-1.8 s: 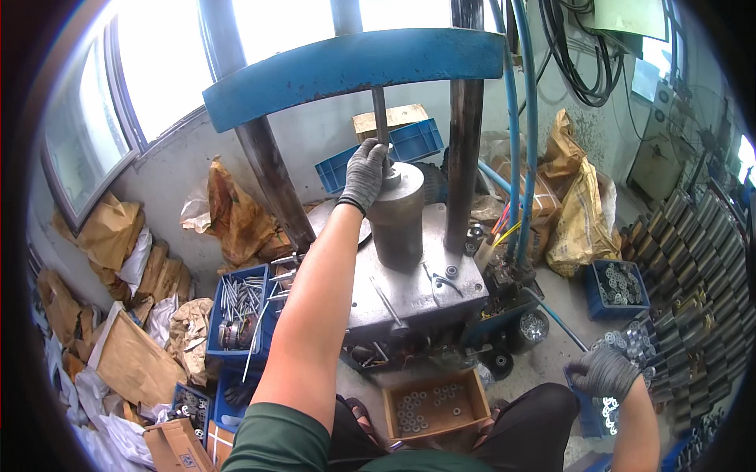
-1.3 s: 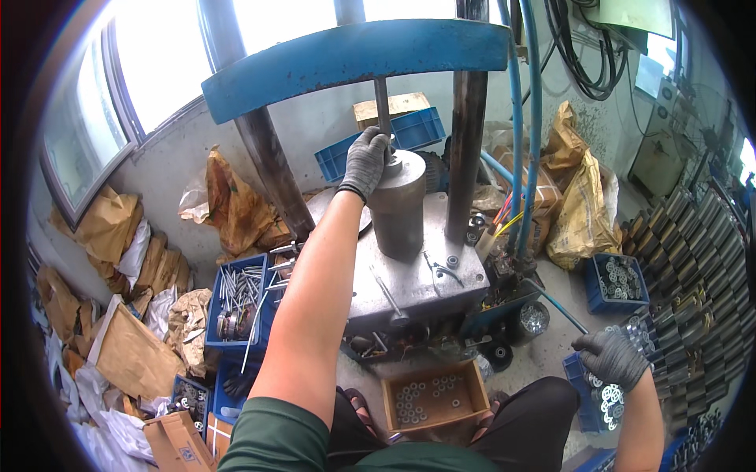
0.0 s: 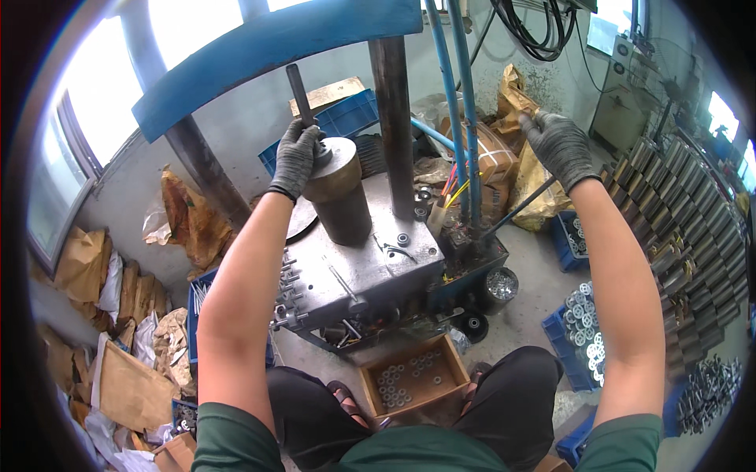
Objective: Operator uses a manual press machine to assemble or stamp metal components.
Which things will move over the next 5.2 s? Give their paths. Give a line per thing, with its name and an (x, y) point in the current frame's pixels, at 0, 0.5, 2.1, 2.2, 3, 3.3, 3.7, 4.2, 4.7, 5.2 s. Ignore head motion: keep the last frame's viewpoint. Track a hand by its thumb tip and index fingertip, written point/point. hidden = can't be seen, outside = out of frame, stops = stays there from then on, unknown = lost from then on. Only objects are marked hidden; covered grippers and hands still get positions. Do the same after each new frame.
blue press lever with ball knob: (528, 201) (521, 226) (537, 264) stops
steel pressing sleeve tube: (300, 94) (366, 240) (371, 261) stops
steel shaft with fitted disc: (319, 151) (395, 309) (305, 340) (309, 343) hidden hidden hidden hidden hidden hidden
steel shaft: (343, 283) (343, 283) (343, 283) (343, 283) (340, 272) (339, 272) (340, 272) (341, 286) (358, 313) (370, 310)
left hand: (315, 126)/(317, 120) (380, 278)/(397, 289) (282, 324)/(287, 324) (293, 324)/(297, 325) (361, 301)/(359, 290) (361, 300)/(357, 290) (358, 304)/(357, 290) (350, 302)/(351, 288) (328, 293)/(338, 286) (385, 331)/(387, 312)
right hand: (522, 116)/(538, 122) (541, 164)/(548, 163) (440, 336)/(438, 328) (441, 335)/(439, 328) (434, 380)/(430, 377) (435, 383)/(432, 373) (426, 381)/(426, 371) (397, 348)/(395, 341) (388, 297)/(387, 296) (386, 298)/(383, 291)

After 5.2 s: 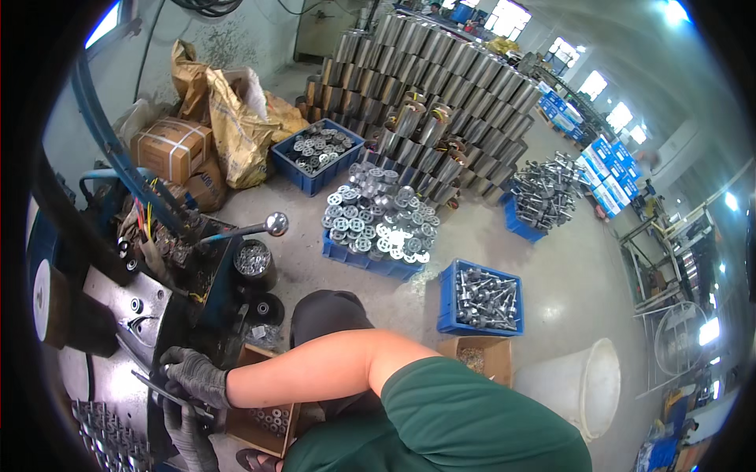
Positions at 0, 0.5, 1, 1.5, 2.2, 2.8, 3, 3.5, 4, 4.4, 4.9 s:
steel shaft: (168, 394) (187, 399) (187, 403) (187, 407) (177, 384) (161, 420) (154, 427) (178, 420) (205, 402) (204, 402) (198, 405)
small ring bearing: hidden hidden hidden hidden hidden (169, 416) (160, 424) (178, 416) (203, 396) (196, 396) hidden
left hand: (187, 405)/(177, 384) (204, 410)/(195, 394) (197, 411)/(189, 392) (192, 412)/(185, 399) (210, 403)/(199, 391) (184, 415)/(173, 402) (178, 424)/(169, 412) (195, 420)/(188, 407) (218, 400)/(221, 394) (212, 398)/(212, 390) (200, 399)/(201, 390)
right hand: (166, 372)/(161, 368) (158, 361)/(149, 351) (153, 372)/(145, 366) (148, 377)/(153, 383) (176, 395)/(177, 394) (167, 380)/(175, 387) (168, 393)/(172, 396) (161, 393)/(169, 393) (172, 378)/(183, 388) (186, 392)/(191, 397) (179, 395)/(186, 400)

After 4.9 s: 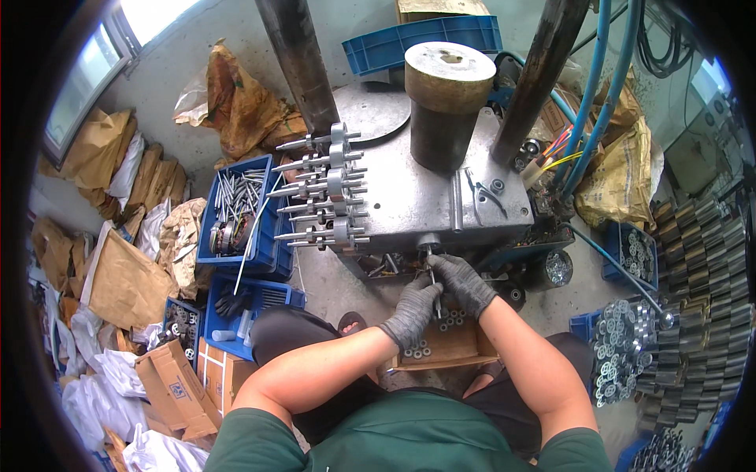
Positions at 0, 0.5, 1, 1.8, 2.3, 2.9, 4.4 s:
blue press lever with ball knob: (619, 269) (619, 269) (619, 269) (619, 269) hidden hidden (619, 209)
steel pressing sleeve tube: (456, 201) (456, 201) (456, 201) (456, 201) (460, 199) (460, 203) outside
steel shaft: (433, 283) (432, 282) (426, 273) (467, 273) (471, 254) (472, 251) (433, 41)
small ring bearing: hidden hidden hidden (467, 271) (471, 246) (470, 233) (423, 27)
round metal disc with holes: hidden hidden hidden (559, 222) (501, 91) (458, 59) (454, 57)
left hand: (440, 283)/(446, 279) (438, 286)/(438, 277) (430, 285)/(424, 276) (470, 296)/(470, 288) (480, 271)/(477, 270) (479, 255)/(480, 258) (426, 24)/(412, 9)
right hand: (430, 258)/(424, 265) (425, 264)/(424, 263) (423, 252)/(427, 242) (561, 229)/(562, 217) (495, 104)/(508, 77) (483, 65)/(499, 66) (648, 129)/(673, 116)

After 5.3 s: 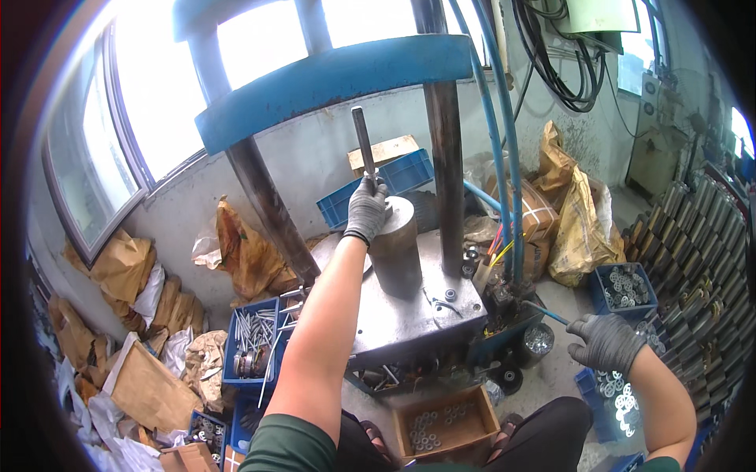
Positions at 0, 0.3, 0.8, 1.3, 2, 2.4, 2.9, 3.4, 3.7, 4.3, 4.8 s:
blue press lever with ball knob: (555, 316) (551, 315) (552, 328) (557, 338) (556, 335) (554, 335) (557, 276) (555, 335) (558, 337) (557, 336) (557, 329)
steel pressing sleeve tube: (363, 138) (361, 138) (364, 138) (366, 137) (369, 139) (370, 146) (369, 146) (367, 143) (368, 148) (369, 152) (372, 156)
left hand: (384, 187)/(382, 181) (382, 185)/(384, 183) (383, 188)/(385, 187) (383, 184)/(384, 185) (383, 181)/(386, 183) (384, 182)/(385, 183) (383, 181)/(371, 175) (371, 176)/(379, 175) (371, 177)/(379, 177) (372, 180)/(380, 176) (372, 183)/(381, 180)
right hand: (573, 346)/(576, 329) (566, 351)/(565, 334) (572, 367)/(573, 354) (570, 385)/(573, 384) (567, 383)/(578, 381) (568, 381)/(576, 377) (578, 206)/(577, 190) (573, 384)/(576, 380) (573, 382)/(575, 378) (574, 388)/(579, 386) (575, 375)/(576, 364)

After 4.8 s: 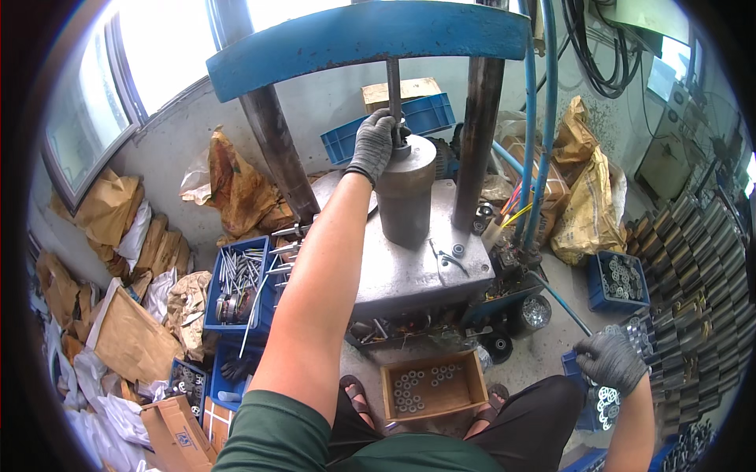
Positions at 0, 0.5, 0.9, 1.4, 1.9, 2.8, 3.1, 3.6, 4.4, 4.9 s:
blue press lever with ball knob: (565, 307) (565, 304) (566, 304) (578, 241) (579, 244) (584, 297) stops
steel pressing sleeve tube: (395, 88) (394, 90) (395, 91) (393, 85) (420, 147) (422, 268) stops
steel shaft: (398, 133) (398, 135) (398, 136) (398, 135) (446, 145) (444, 318) (452, 336) (343, 310) (314, 303) (314, 308)
round metal disc with holes: (400, 149) (400, 149) (400, 149) (401, 149) (452, 144) (445, 323) (453, 342) (372, 322) (333, 298) (330, 303)
left hand: (391, 118)/(401, 115) (390, 119)/(401, 116) (390, 119)/(401, 117) (397, 117)/(403, 116) (427, 160)/(423, 143) (434, 288)/(440, 298) (446, 337)/(452, 347) (334, 308)/(336, 303) (277, 304)/(285, 303) (251, 401)/(254, 403)
right hand: (581, 359)/(581, 348) (584, 353)/(582, 343) (588, 349)/(583, 342) (600, 160)/(608, 164) (606, 170)/(613, 173) (483, 344)/(483, 335) (479, 357)/(477, 348) (480, 351)/(480, 343) (487, 345)/(484, 332) (500, 337)/(496, 326)

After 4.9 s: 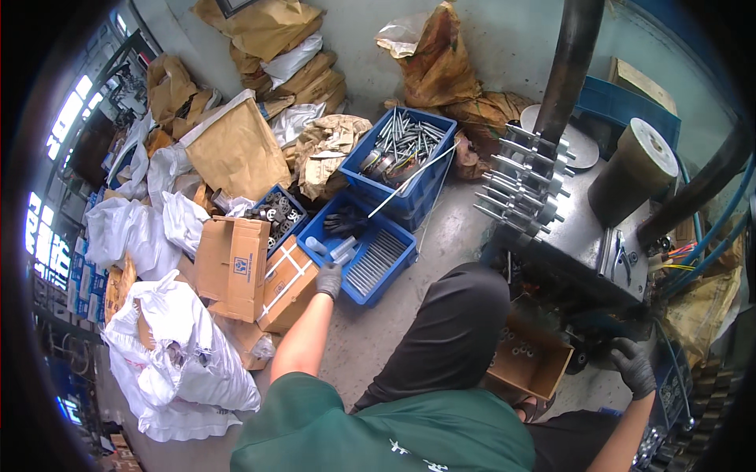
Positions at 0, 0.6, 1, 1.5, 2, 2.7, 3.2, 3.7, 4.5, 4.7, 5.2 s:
steel shaft: hidden hidden hidden hidden hidden (602, 237) (590, 232) (584, 244) stops
steel shaft: hidden hidden hidden hidden hidden hidden (587, 230) (588, 235) (582, 220) stops
left hand: (339, 262)/(339, 265) (372, 268)/(363, 266) (364, 268)/(353, 259) (353, 262)/(351, 255) (364, 268)/(362, 264) (594, 246)/(603, 245) (567, 257)/(584, 255) (574, 248)/(596, 240) (578, 237)/(576, 230) (577, 236)/(574, 232) (577, 241)/(572, 237)
right hand: (613, 355)/(614, 343) (601, 383)/(600, 382) (608, 384)/(609, 383) (609, 379)/(608, 378) (612, 373)/(611, 368) (587, 385)/(589, 380) (511, 367)/(510, 356) (489, 357)/(491, 352) (514, 357)/(513, 352) (509, 359)/(506, 354) (491, 351)/(492, 344)

